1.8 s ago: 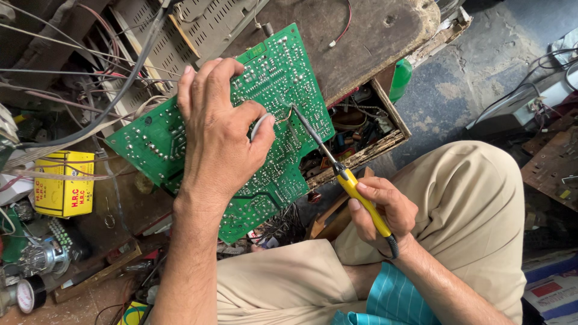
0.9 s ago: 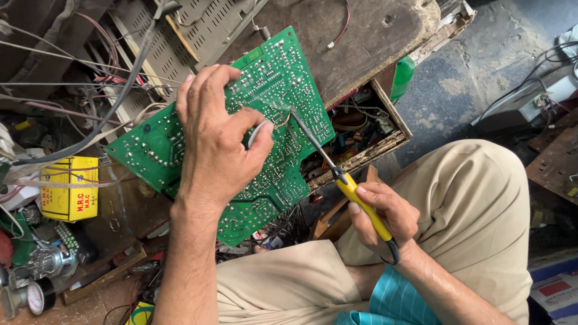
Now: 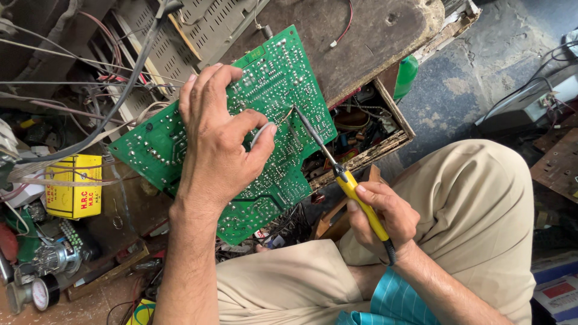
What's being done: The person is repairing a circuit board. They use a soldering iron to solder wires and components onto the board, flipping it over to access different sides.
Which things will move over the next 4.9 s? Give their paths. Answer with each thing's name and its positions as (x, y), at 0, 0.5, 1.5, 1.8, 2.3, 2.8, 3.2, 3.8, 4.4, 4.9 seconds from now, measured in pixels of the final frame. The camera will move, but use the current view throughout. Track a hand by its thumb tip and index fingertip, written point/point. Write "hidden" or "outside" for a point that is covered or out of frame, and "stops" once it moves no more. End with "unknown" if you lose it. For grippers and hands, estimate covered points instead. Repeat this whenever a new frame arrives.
yellow-handled soldering iron: (349, 184) (347, 184) (345, 188) (348, 187) (377, 187) (364, 186) (360, 182) (369, 190) (364, 178) (360, 177)
right hand: (354, 196)/(362, 189) (351, 198)/(359, 190) (350, 199)/(359, 194) (354, 199)/(362, 192) (393, 198)/(396, 190) (379, 195)/(382, 187) (371, 191)/(377, 184) (383, 204)/(388, 193) (379, 189)/(382, 179) (375, 188)/(377, 177)

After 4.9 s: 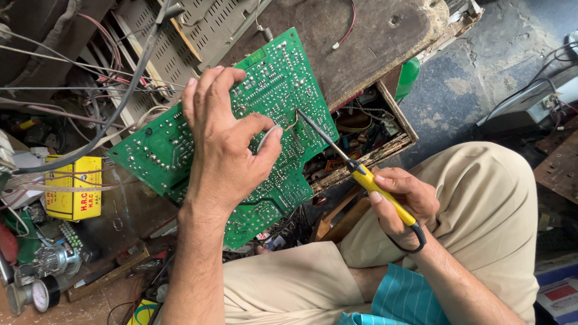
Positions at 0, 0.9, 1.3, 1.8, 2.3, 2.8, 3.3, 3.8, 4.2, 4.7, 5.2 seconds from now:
yellow-handled soldering iron: (364, 178) (369, 188) (361, 185) (355, 185) (352, 186) (348, 188) (346, 191) (344, 189) (358, 185) (379, 167) (377, 165)
small white spool of desoldering wick: (267, 138) (262, 146) (261, 145) (261, 146) (261, 147) (260, 148) (259, 150) stops
green circuit board: (240, 140) (237, 149) stops
left hand: (279, 132)/(269, 130) (274, 143)/(263, 141) (272, 140)/(263, 140) (271, 140)/(261, 140) (272, 143)/(261, 142) (272, 143)/(261, 143) (272, 144)/(262, 144) (271, 145)/(262, 143) (267, 144)/(255, 145) (262, 141)/(248, 145) (261, 142)/(248, 146)
right hand: (379, 190)/(381, 178) (385, 201)/(387, 190) (377, 198)/(380, 186) (369, 194)/(374, 188) (363, 195)/(369, 190) (357, 196)/(364, 193) (356, 197)/(362, 193) (354, 195)/(360, 190) (377, 197)/(380, 187) (400, 174)/(397, 166) (397, 171)/(393, 162)

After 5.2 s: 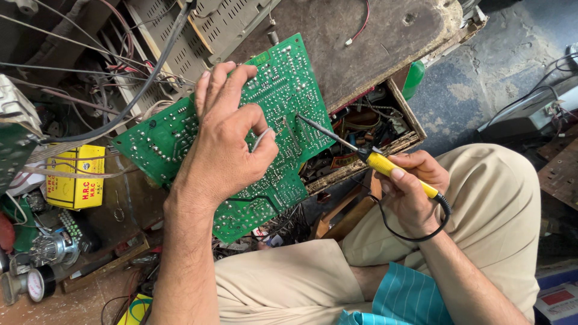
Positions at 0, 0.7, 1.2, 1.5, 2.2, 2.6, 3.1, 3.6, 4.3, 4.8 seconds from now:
yellow-handled soldering iron: (379, 163) (382, 172) (373, 172) (372, 172) (359, 177) (367, 180) (370, 174) (361, 174) (360, 170) (363, 168)
right hand: (399, 170)/(395, 161) (399, 185)/(402, 174) (389, 185)/(391, 173) (387, 183)/(388, 172) (373, 186)/(375, 177) (382, 195)/(385, 181) (387, 188)/(391, 177) (376, 184)/(378, 174) (375, 182)/(376, 170) (377, 179)/(378, 168)

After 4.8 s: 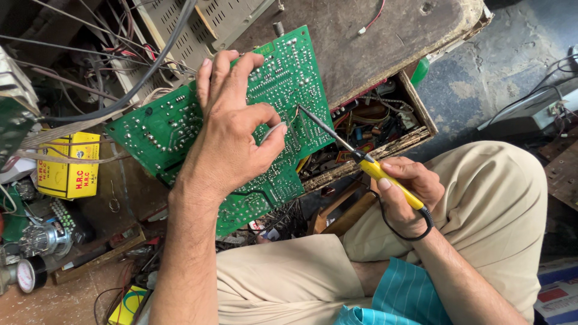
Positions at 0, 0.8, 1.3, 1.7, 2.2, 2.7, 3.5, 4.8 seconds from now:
yellow-handled soldering iron: (371, 168) (373, 167) (372, 168) (372, 168) (387, 183) (467, 151) (397, 183) (360, 163)
small white spool of desoldering wick: (272, 134) (273, 134) (272, 135) (271, 138) (271, 137) (258, 142) (262, 168) (263, 158)
green circuit board: (239, 131) (240, 129) (240, 129) (238, 130) (239, 130) (230, 134) (217, 137) (217, 134)
left hand: (283, 131)/(271, 130) (284, 133)/(272, 132) (284, 135)/(273, 134) (282, 137)/(274, 135) (280, 134)/(272, 136) (270, 135)/(258, 139) (268, 156)/(257, 156) (267, 145)/(258, 151)
right hand: (386, 180)/(387, 168) (387, 179)/(388, 166) (386, 179)/(387, 167) (387, 183)/(390, 172) (403, 197)/(406, 186) (491, 201)/(496, 172) (413, 212)/(420, 184) (375, 172)/(373, 159)

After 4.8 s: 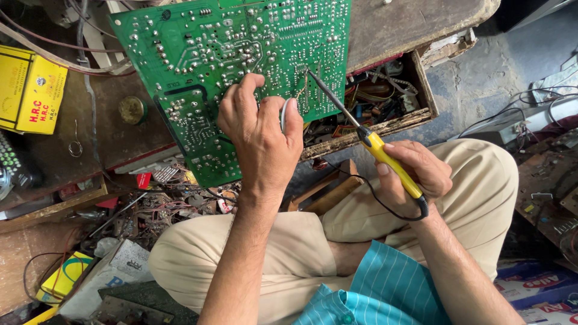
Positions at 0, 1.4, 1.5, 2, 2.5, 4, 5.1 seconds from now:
yellow-handled soldering iron: (375, 145) (370, 141) (370, 141) (370, 142) (368, 139) (347, 154) hidden
small white spool of desoldering wick: (285, 116) (289, 116) (289, 116) (288, 115) (286, 115) (82, 143) (82, 143)
left hand: (293, 104)/(282, 107) (297, 102)/(286, 105) (297, 102)/(286, 106) (297, 101)/(286, 105) (296, 103)/(286, 106) outside (58, 126)/(10, 115)
right hand: (387, 158)/(390, 144) (383, 156)/(383, 139) (383, 156)/(383, 139) (383, 157)/(383, 139) (380, 154)/(383, 139) (334, 170)/(335, 161) (338, 130)/(339, 131)

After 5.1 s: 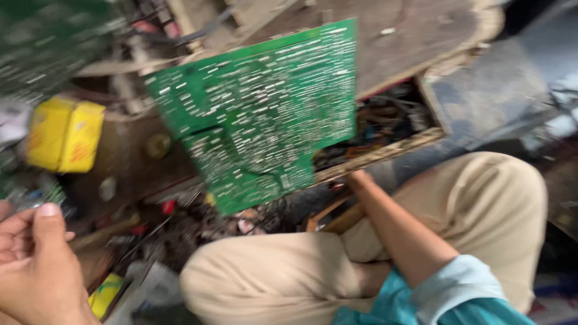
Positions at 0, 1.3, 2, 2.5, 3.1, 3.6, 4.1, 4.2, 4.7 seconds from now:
yellow-handled soldering iron: hidden (381, 163) (440, 163) (429, 139) (428, 130) (422, 192) (388, 204) (387, 203) (382, 198)
small white spool of desoldering wick: (107, 188) (57, 168) (304, 195) (339, 221) (340, 224) (304, 162) (303, 157) stops
left hand: (74, 188)/(27, 182) (72, 164)/(50, 161) (332, 185)/(324, 185) (341, 206)/(345, 210) (356, 205)/(363, 206) (328, 149)/(325, 148) (329, 142)/(325, 144) stops
right hand: (344, 151)/(344, 152) (392, 156)/(374, 163) (382, 213)/(405, 183) (379, 192)/(396, 166) (379, 189)/(398, 157) (422, 216)/(433, 189) (396, 226)/(402, 205) (396, 223)/(400, 202) (389, 218)/(391, 195)

